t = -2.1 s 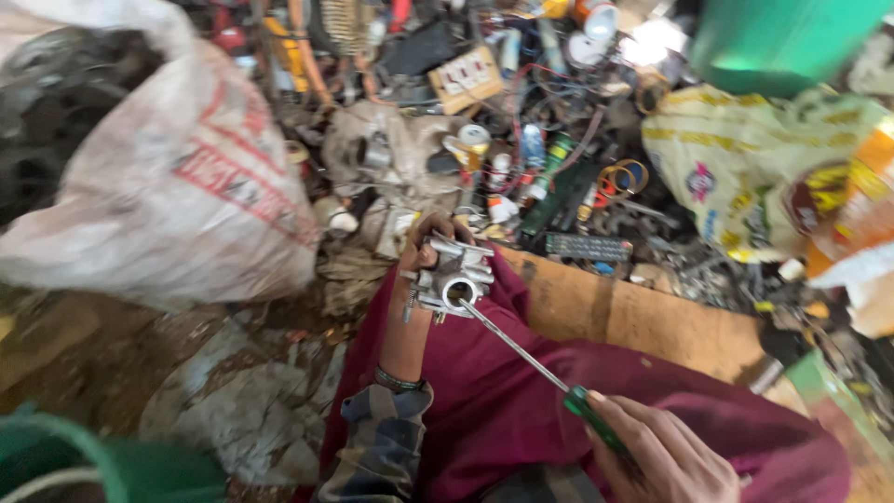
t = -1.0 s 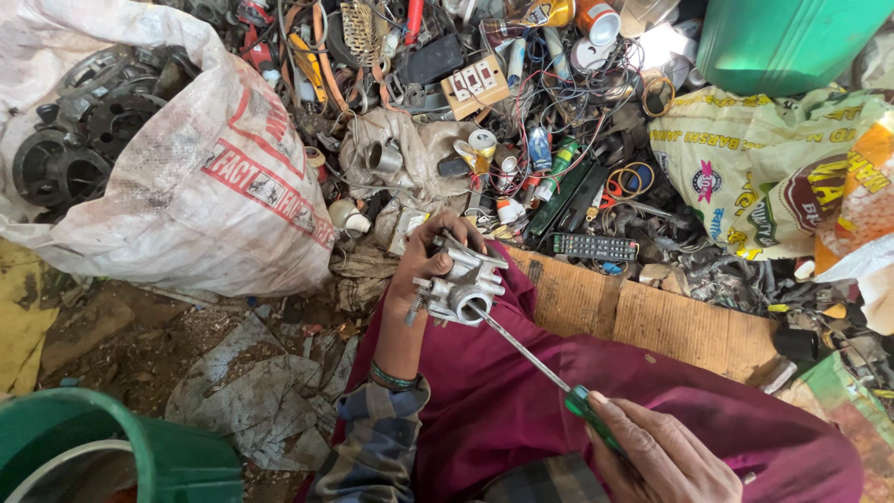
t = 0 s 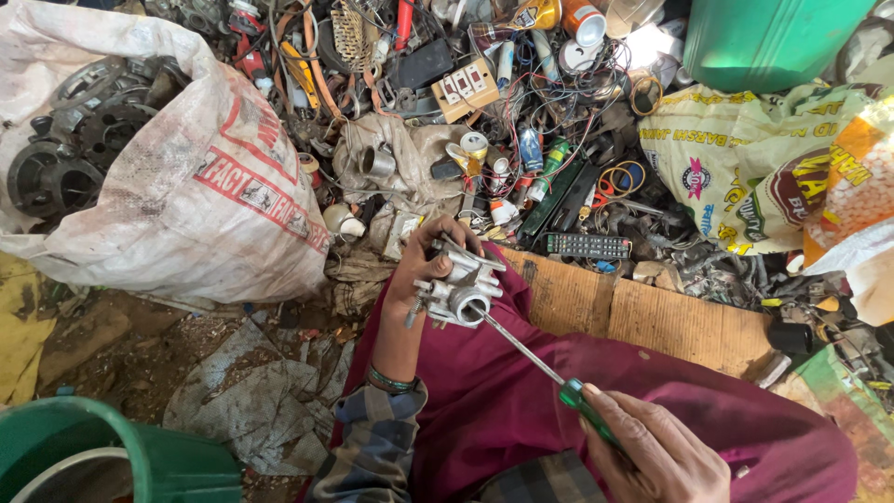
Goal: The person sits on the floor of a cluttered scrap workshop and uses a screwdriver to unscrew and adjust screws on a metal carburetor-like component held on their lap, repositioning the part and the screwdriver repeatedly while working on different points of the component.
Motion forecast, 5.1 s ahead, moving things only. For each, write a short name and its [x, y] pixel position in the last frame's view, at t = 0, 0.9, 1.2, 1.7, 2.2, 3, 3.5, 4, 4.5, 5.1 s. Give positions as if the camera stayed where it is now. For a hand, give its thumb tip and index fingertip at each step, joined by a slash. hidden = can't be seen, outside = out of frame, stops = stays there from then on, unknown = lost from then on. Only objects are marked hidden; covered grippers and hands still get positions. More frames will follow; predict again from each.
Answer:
metal carburetor body: [460, 284] [469, 289] [473, 293] [462, 292] [465, 290] [469, 292] [468, 295] [471, 304] [486, 330] [484, 330]
green-handled screwdriver: [560, 381] [568, 384] [575, 387] [584, 363] [582, 367] [588, 367] [585, 369] [588, 365] [582, 370] [575, 364]
left hand: [447, 266]/[459, 249] [459, 271]/[468, 253] [469, 277]/[472, 257] [465, 258]/[478, 253] [483, 253]/[485, 252] [488, 258]/[490, 253] [486, 264]/[491, 260] [490, 273]/[490, 270] [504, 302]/[506, 298] [503, 301]/[502, 300]
right hand: [588, 411]/[594, 387] [595, 415]/[602, 388] [601, 413]/[602, 389] [638, 415]/[615, 369] [624, 414]/[613, 373] [627, 414]/[616, 372] [617, 414]/[616, 369] [610, 392]/[614, 357] [602, 392]/[606, 365] [581, 386]/[608, 364]

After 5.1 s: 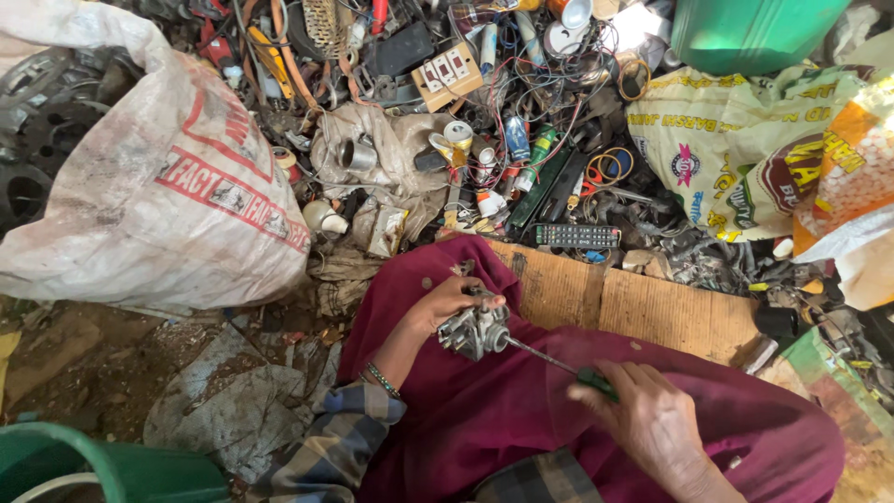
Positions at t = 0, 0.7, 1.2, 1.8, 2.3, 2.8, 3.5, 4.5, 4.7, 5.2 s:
metal carburetor body: [475, 330] [474, 326] [470, 324] [470, 324] [520, 263] [525, 259] [520, 257] [516, 261] [514, 258] [508, 262]
green-handled screwdriver: [570, 369] [570, 363] [565, 361] [562, 357] [623, 292] [584, 252] [607, 268] [563, 301] [560, 302] [560, 317]
left hand: [493, 300]/[492, 299] [494, 297]/[491, 298] [490, 294]/[484, 300] [487, 293]/[482, 296] [529, 231]/[524, 234] [520, 233]/[529, 234] [506, 228]/[521, 229] [498, 227]/[516, 231] [493, 225]/[512, 228] [488, 226]/[508, 228]
right hand: [577, 391]/[603, 368] [576, 375]/[608, 376] [568, 381]/[597, 356] [576, 377]/[585, 352] [653, 314]/[656, 288] [588, 265]/[594, 249] [629, 279]/[635, 266] [582, 342]/[575, 318] [575, 340]/[571, 315] [576, 354]/[575, 332]

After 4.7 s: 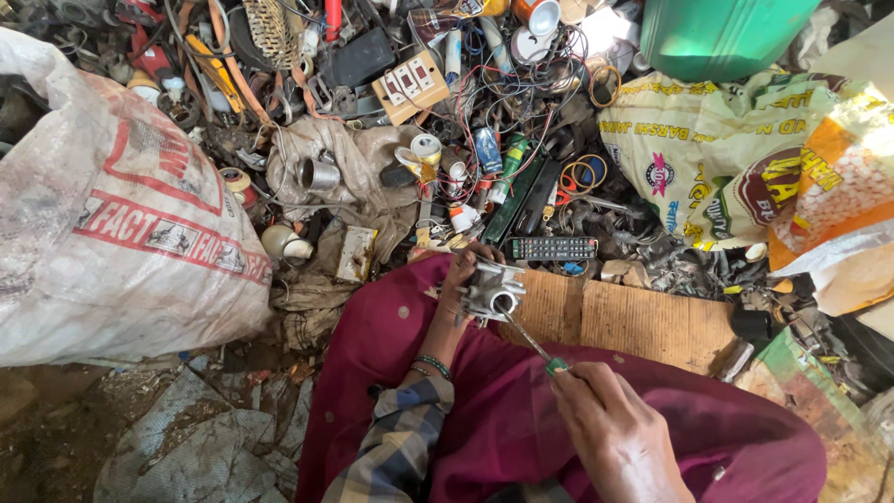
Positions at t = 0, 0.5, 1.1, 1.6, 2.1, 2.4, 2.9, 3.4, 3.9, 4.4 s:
metal carburetor body: [492, 291] [487, 297] [489, 296] [490, 296] [489, 296] [490, 294] [495, 305] [496, 304] [496, 308] [494, 301]
green-handled screwdriver: [546, 358] [547, 375] [552, 367] [553, 366] [554, 366] [562, 363] [573, 362] [574, 346] stops
left hand: [468, 257]/[489, 258] [463, 260]/[484, 259] [474, 259]/[490, 260] [474, 259]/[489, 260] [476, 258]/[489, 260] [480, 256]/[488, 260] [491, 266]/[496, 272] [491, 264]/[494, 267] [499, 268]/[498, 273] [488, 262]/[489, 266]
right hand: [564, 401]/[559, 375] [567, 417]/[564, 394] [566, 402]/[568, 379] [566, 399]/[571, 378] [568, 395]/[573, 377] [575, 389]/[590, 370] [594, 394]/[589, 358] [603, 381]/[592, 341] [602, 378]/[592, 355] [575, 371]/[601, 365]

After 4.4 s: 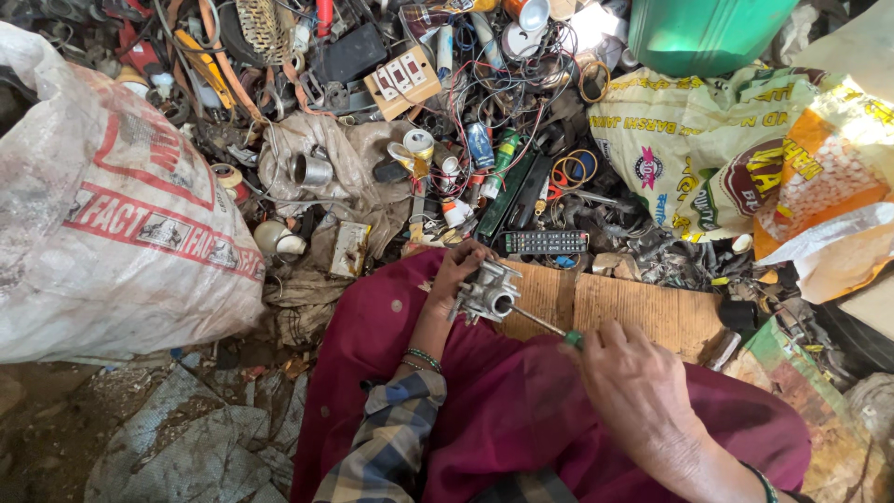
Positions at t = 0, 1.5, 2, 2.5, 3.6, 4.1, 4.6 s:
metal carburetor body: [487, 292] [488, 276] [472, 253] [487, 258] [482, 248] [480, 239] [479, 234]
green-handled screwdriver: [564, 335] [561, 319] [609, 282] [566, 281] [560, 312] [540, 308] [541, 302]
left hand: [481, 253]/[482, 257] [477, 243]/[478, 238] [449, 235]/[463, 237] [466, 245]/[482, 242] [457, 236]/[455, 230] stops
right hand: [568, 355]/[593, 349] [562, 331]/[575, 314] [606, 316]/[627, 289] [562, 314]/[572, 292] [556, 331]/[567, 308] [552, 334]/[559, 309] [553, 334]/[556, 310]

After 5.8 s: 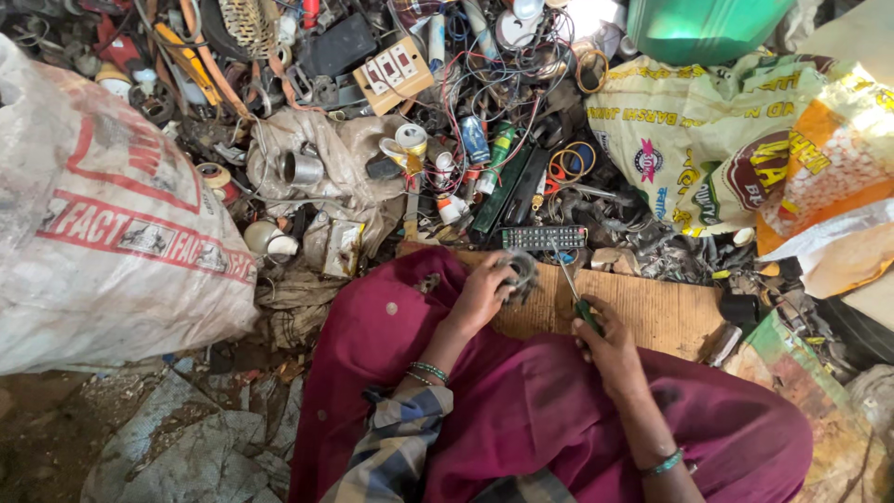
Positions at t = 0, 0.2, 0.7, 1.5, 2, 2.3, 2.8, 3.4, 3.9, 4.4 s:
green-handled screwdriver: [577, 299] [595, 315] [580, 318] [579, 318] [579, 313] [573, 316] [575, 318] [574, 318] [571, 321] [582, 308]
right hand: [578, 323]/[583, 298] [610, 336]/[610, 316] [597, 335]/[597, 319] [594, 332]/[592, 320] [592, 326]/[602, 315] [588, 328]/[606, 334] [581, 331]/[608, 336] [578, 331]/[604, 329] [609, 324]/[608, 333] [612, 331]/[622, 320]

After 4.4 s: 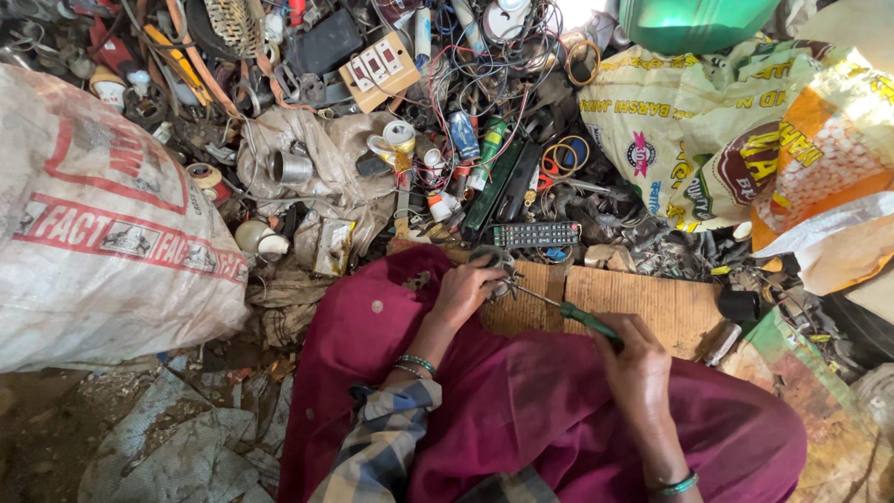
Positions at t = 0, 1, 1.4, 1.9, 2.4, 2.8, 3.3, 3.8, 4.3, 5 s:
green-handled screwdriver: [563, 307] [567, 310] [561, 308] [561, 308] [552, 317] [551, 317] [551, 320] [547, 322] [547, 318] [547, 314]
right hand: [593, 330]/[603, 319] [594, 326]/[610, 314] [588, 330]/[595, 320] [590, 328]/[601, 313] [567, 339]/[569, 318] [564, 327]/[585, 333] [556, 330]/[577, 329] [555, 331]/[575, 330] [552, 334]/[575, 327] [553, 334]/[575, 321]

